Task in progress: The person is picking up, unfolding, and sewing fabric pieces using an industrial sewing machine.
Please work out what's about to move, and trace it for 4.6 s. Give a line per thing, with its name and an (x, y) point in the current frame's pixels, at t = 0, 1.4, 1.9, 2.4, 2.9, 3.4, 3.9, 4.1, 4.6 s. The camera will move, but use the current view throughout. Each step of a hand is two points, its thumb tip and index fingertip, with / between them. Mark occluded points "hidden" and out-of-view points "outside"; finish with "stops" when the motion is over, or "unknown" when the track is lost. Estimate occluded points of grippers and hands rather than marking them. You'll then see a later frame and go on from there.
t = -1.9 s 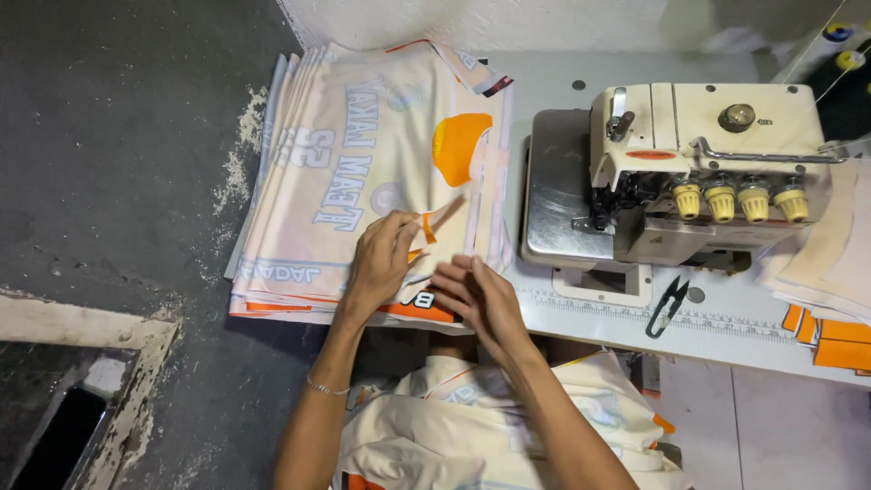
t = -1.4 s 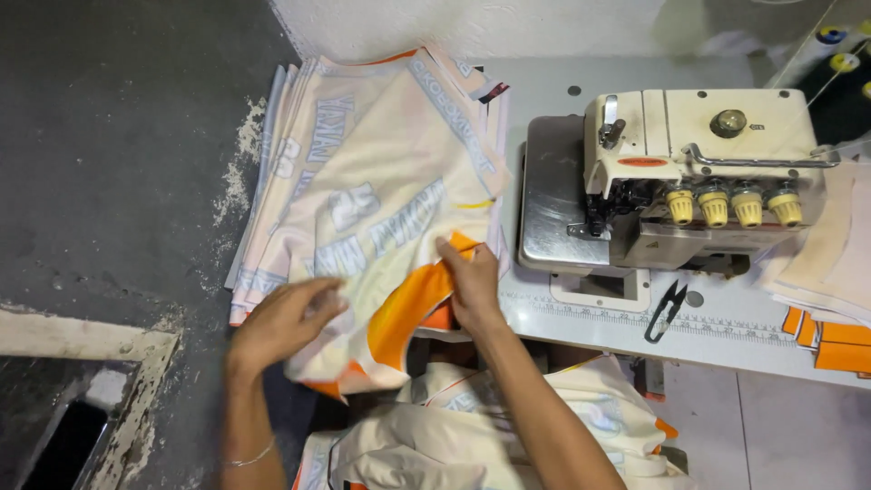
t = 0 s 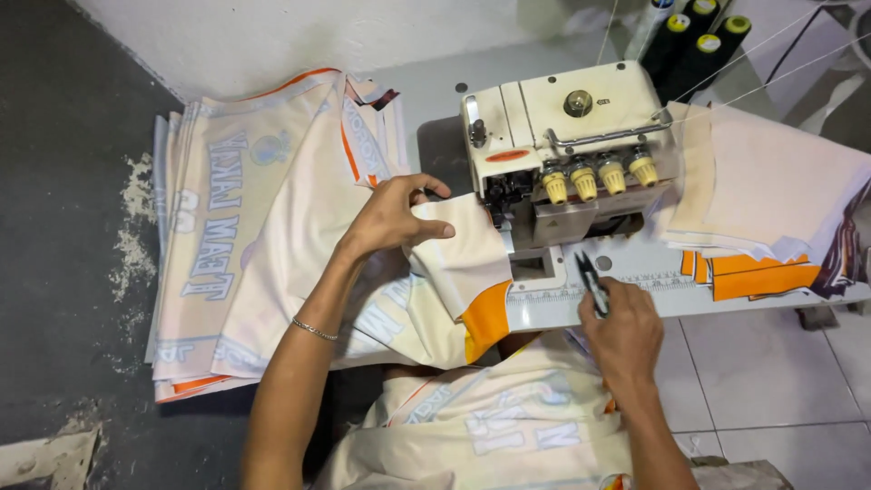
black thread snips: (592, 283) (633, 280) stops
left hand: (446, 234)/(445, 198) (451, 233)/(452, 214) (468, 247)/(454, 236) (470, 247)/(455, 229) (472, 229)/(455, 202) (486, 266)/(482, 249) (498, 288)/(488, 241) (498, 272)/(481, 213) (486, 219)/(466, 154)
right hand: (592, 298)/(605, 285) (481, 293)/(484, 296) (490, 332)/(484, 328) (495, 338)/(489, 330) (496, 321)/(489, 302) (494, 329)/(495, 314) (493, 312)/(490, 289) (492, 292)/(488, 280) (468, 288)/(465, 274)

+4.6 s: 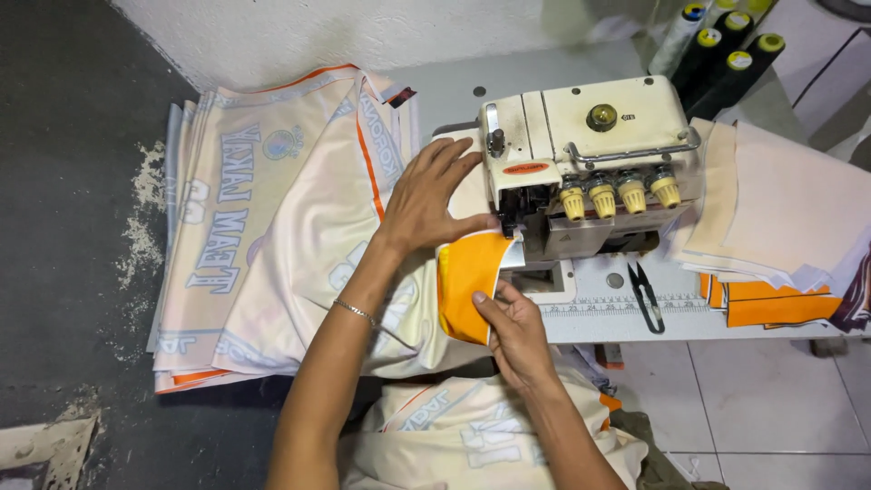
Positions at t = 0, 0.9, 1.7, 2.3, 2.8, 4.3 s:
cream jersey with orange patch: (361, 245) (380, 250) (382, 254) (374, 250) (378, 250) (352, 237)
left hand: (499, 225)/(482, 157) (486, 270)/(457, 220) (450, 247)/(468, 224) (451, 223)/(471, 203) (493, 259)/(495, 242) (434, 162)/(431, 145)
right hand: (476, 294)/(474, 280) (513, 283)/(515, 292) (498, 316)/(497, 318) (500, 288)/(494, 293) (505, 337)/(513, 324) (508, 266)/(529, 262)

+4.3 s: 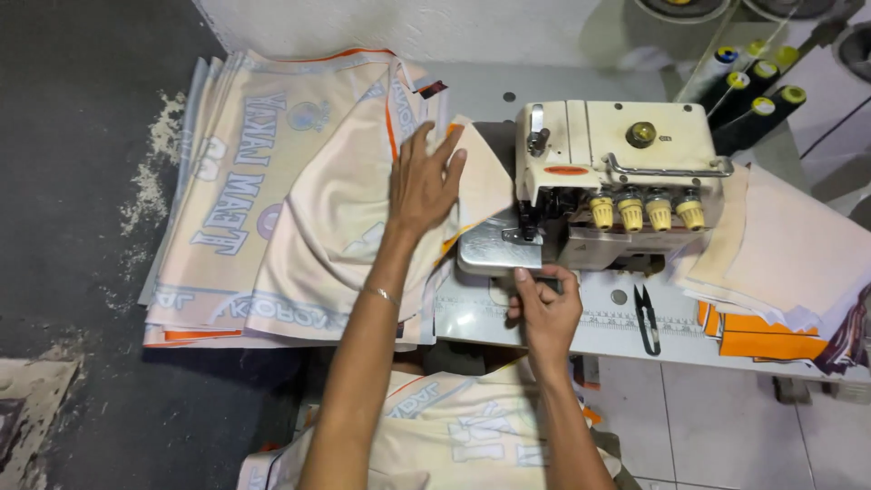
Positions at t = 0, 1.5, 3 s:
cream jersey with orange patch: (367, 218) (393, 237) (397, 250)
left hand: (462, 157)/(459, 139) (420, 238)/(427, 226) (463, 297)/(501, 286)
right hand: (519, 268)/(538, 269) (460, 233)/(473, 213) (516, 347)/(514, 328)

